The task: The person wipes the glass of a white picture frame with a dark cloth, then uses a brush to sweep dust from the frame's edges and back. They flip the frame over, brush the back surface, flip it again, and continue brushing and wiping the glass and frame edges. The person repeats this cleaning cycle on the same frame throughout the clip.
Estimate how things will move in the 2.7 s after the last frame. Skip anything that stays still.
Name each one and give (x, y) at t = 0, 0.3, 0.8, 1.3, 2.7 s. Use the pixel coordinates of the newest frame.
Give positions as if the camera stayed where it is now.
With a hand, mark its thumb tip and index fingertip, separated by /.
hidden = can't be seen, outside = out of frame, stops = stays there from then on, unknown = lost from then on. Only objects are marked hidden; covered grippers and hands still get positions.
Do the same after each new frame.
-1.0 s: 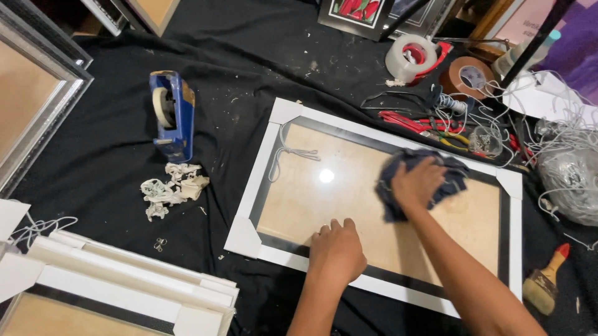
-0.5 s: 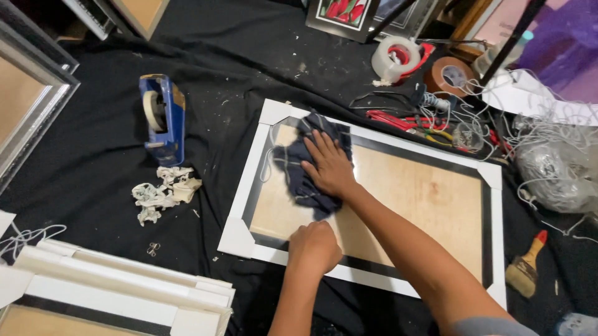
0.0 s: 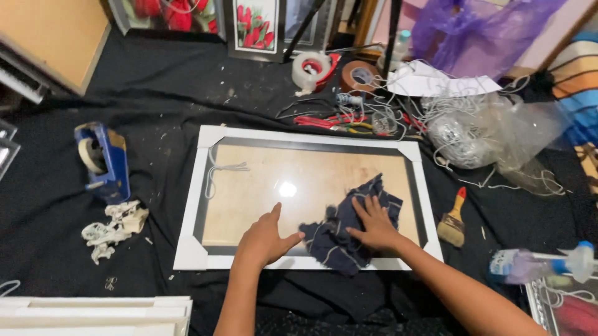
dark checked cloth: (351, 227) (359, 228) (379, 180) (403, 167) (301, 237)
left hand: (300, 237)/(279, 211) (342, 266)/(341, 242) (390, 227)/(389, 201) (402, 193)/(419, 174) (334, 258)/(309, 241)
right hand: (349, 222)/(357, 192) (397, 212)/(391, 202) (410, 193)/(401, 190) (432, 186)/(424, 183) (441, 196)/(435, 192)

